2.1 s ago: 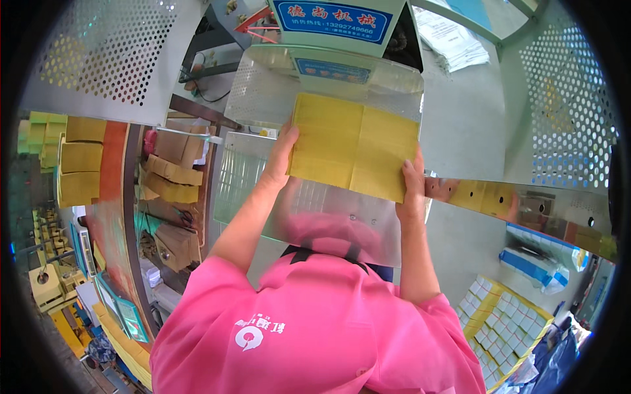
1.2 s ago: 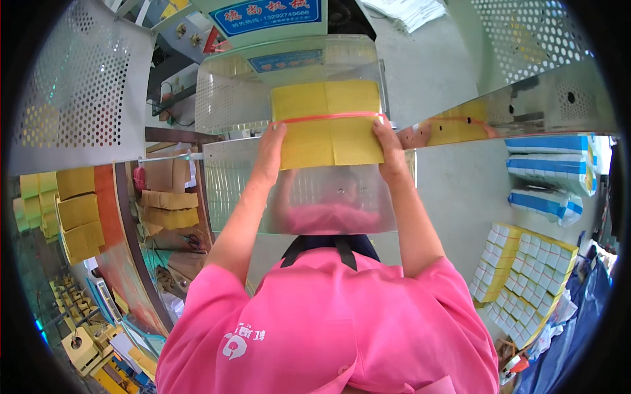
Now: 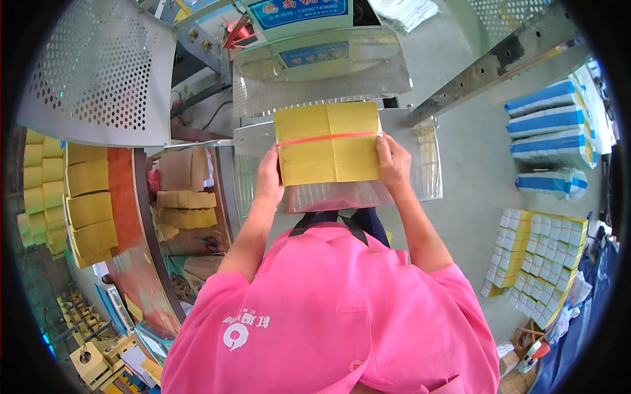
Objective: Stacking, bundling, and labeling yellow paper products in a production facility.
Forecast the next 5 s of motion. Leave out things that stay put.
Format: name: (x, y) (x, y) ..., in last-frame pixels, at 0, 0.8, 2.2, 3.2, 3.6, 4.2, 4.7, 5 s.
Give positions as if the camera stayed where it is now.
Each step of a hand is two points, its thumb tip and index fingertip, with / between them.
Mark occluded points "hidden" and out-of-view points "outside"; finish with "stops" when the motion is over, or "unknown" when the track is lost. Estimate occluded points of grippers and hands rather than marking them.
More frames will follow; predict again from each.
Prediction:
yellow paper bundle: (329, 143) (323, 150) (517, 315) (501, 303) (500, 294) stops
left hand: (271, 148)/(285, 144) (269, 143)/(281, 143) (524, 285)/(520, 287) (488, 295)/(488, 295) (486, 287)/(485, 287) (491, 283)/(488, 283) (481, 294)/(477, 293) (451, 334)/(447, 333)
right hand: (380, 139)/(378, 141) (368, 141)/(362, 143) (507, 326)/(506, 320) (507, 298)/(502, 297) (503, 292)/(505, 289) (500, 297)/(494, 296) (494, 319)/(492, 317) (488, 323)/(484, 320)

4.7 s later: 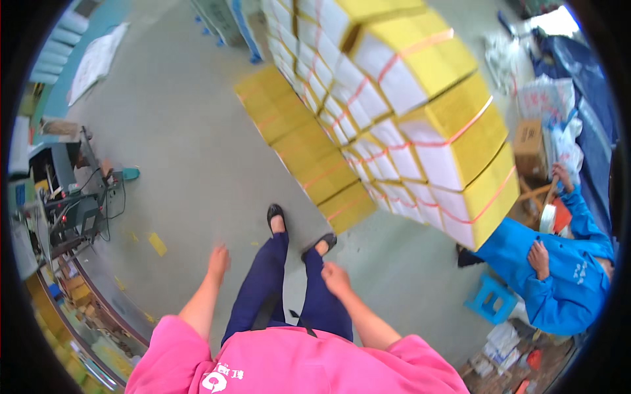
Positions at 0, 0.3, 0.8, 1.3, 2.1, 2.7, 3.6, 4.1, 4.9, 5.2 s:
white paper sheet: hidden hidden hidden hidden hidden hidden hidden (89, 364) (90, 364) (79, 354)
left hand: (225, 249)/(228, 249) (228, 319)/(233, 318) (282, 354)/(291, 352) (208, 370)/(210, 369) (104, 369)/(105, 366) (89, 357)/(93, 368) (92, 366)/(92, 366) (90, 364)/(92, 365) (93, 367)/(92, 366) (89, 377)/(91, 382)
right hand: (323, 270)/(324, 265) (303, 285)/(296, 280) (284, 214)/(287, 208) (170, 304)/(173, 300) (94, 288)/(97, 286) (86, 340)/(89, 342) (86, 357)/(88, 359) (87, 359)/(88, 361) (89, 364)/(91, 362) (75, 348)/(74, 346)

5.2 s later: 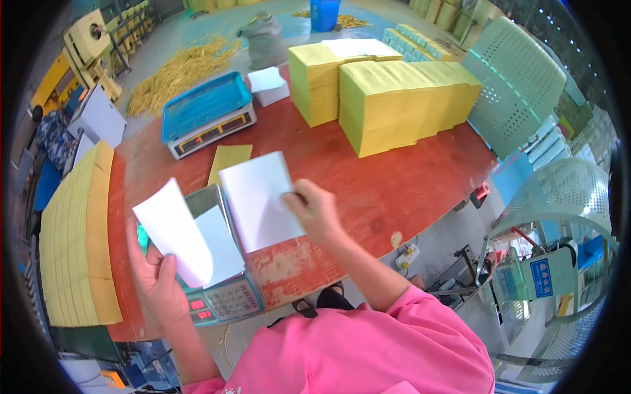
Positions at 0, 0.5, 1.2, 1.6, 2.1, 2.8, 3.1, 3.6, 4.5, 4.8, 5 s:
yellow paper bundle: (369, 108) (369, 108) (369, 108) (369, 108) (374, 104) (402, 162) (415, 219) (416, 241) (478, 336) stops
white paper sheet: (175, 231) (354, 62) (354, 81) (351, 81) (357, 81) (389, 151) (419, 208) (458, 275) (479, 323) (477, 318) hidden
white paper sheet: (261, 201) (387, 184) (387, 186) (387, 185) (388, 184) (433, 227) (398, 258) (401, 269) (491, 366) (485, 359) (484, 356)
left hand: (172, 254)/(144, 224) (338, 52)/(337, 54) (339, 79)/(337, 82) (337, 78)/(334, 82) (365, 53)/(356, 50) (396, 128)/(393, 120) (416, 195)/(420, 174) (412, 208)/(418, 203) (482, 323)/(483, 316) (480, 314)/(479, 312) (487, 317)/(486, 317)
right hand: (288, 198)/(296, 200) (403, 182)/(405, 178) (402, 184)/(402, 179) (401, 183)/(402, 179) (403, 183)/(404, 178) (432, 220)/(428, 215) (404, 261)/(396, 255) (415, 273)/(413, 266) (497, 365)/(496, 359) (488, 357)/(487, 354) (486, 354)/(484, 350)

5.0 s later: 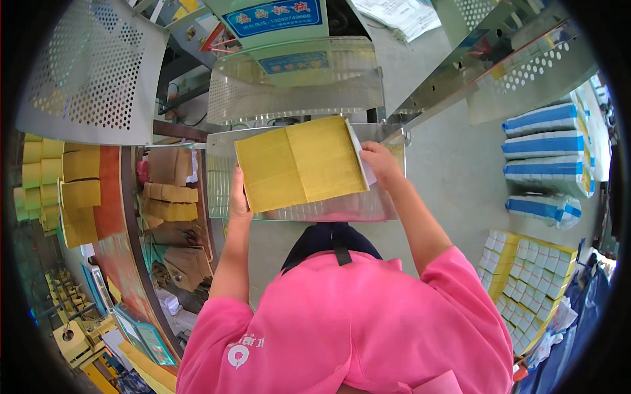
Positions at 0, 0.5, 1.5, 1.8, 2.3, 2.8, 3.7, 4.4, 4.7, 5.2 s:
yellow paper bundle: (300, 164) (303, 166) (305, 168) (306, 168) (303, 168) (311, 170) (311, 149) (341, 144) (335, 141) (334, 135)
white paper sheet: (362, 156) (361, 153) (357, 136) (360, 138) (356, 135) (363, 133) (376, 129) hidden hidden hidden
left hand: (235, 169)/(252, 158) (240, 172)/(254, 161) (245, 173)/(251, 156) (246, 173)/(253, 156) (245, 173)/(254, 158) (243, 174)/(261, 164) (253, 159)/(261, 148) (281, 156)/(287, 144) stops
right hand: (359, 153)/(355, 150) (358, 152)/(353, 145) (363, 149)/(357, 145) (368, 148)/(365, 146) (365, 149)/(362, 142) (365, 153)/(358, 147) (365, 149)/(359, 137) (386, 165)/(392, 139) (335, 157)/(333, 120) (376, 162)/(384, 145)

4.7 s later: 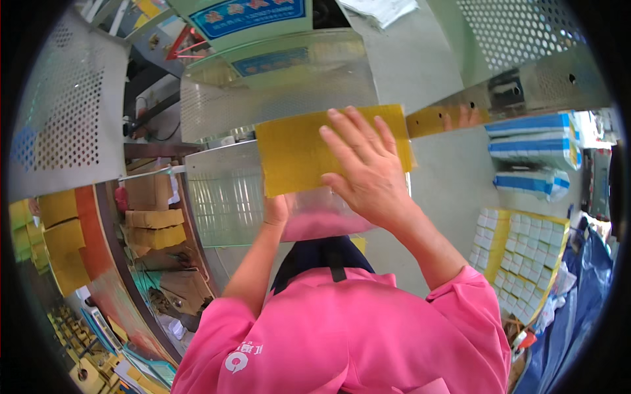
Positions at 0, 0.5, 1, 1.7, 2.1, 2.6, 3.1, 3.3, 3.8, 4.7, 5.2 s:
yellow paper bundle: (330, 150) (334, 139) (319, 165) (311, 169) (297, 125) (312, 118) (319, 119) (323, 118) (330, 113) (275, 216) (292, 206)
white paper sheet: hidden hidden hidden hidden hidden hidden hidden hidden hidden (339, 176) (365, 225)
left hand: (272, 173)/(277, 155) (267, 170)/(273, 157) (244, 161)/(259, 163) (245, 169)/(267, 156) (248, 125)/(265, 113) (257, 130)/(256, 114) (263, 122)/(268, 114) (265, 122)/(273, 115) (264, 120)/(275, 114) (228, 197)/(232, 191) (219, 172)/(238, 170)
right hand: (341, 176)/(338, 135) (379, 169)/(386, 150) (368, 156)/(370, 153) (378, 154)/(367, 138) (374, 112)/(360, 96) (364, 110)/(355, 99) (371, 106)/(358, 100) (369, 106)/(351, 104) (363, 109)/(348, 106) (346, 185)/(336, 184) (343, 175)/(337, 165)

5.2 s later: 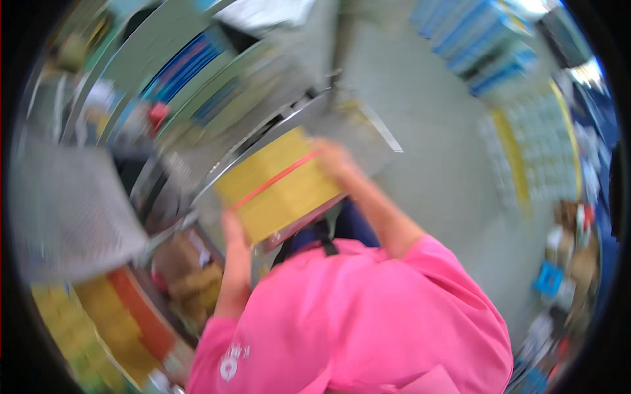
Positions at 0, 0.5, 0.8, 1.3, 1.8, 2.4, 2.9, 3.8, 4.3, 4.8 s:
yellow paper bundle: (279, 185) (414, 229) (496, 239) (535, 182) (530, 123) (514, 104) (508, 104) (517, 124) hidden hidden
white paper sheet: (358, 178) (398, 203) (470, 226) hidden hidden hidden hidden hidden hidden hidden
left hand: (221, 204)/(236, 197) (323, 207)/(333, 202) (442, 200)/(442, 203) (491, 152)/(491, 157) (491, 119)/(494, 123) (489, 113)/(489, 115) (482, 113)/(483, 117) (471, 258)/(465, 260) (477, 280)/(476, 278) (447, 311)/(449, 308)
right hand: (316, 150)/(309, 146) (406, 210)/(395, 201) (471, 233)/(464, 225) (514, 191)/(508, 186) (520, 133)/(514, 132) (509, 113)/(503, 114) (505, 115)/(505, 111) (495, 183)/(491, 182) (447, 169)/(449, 169) (386, 217)/(383, 216)

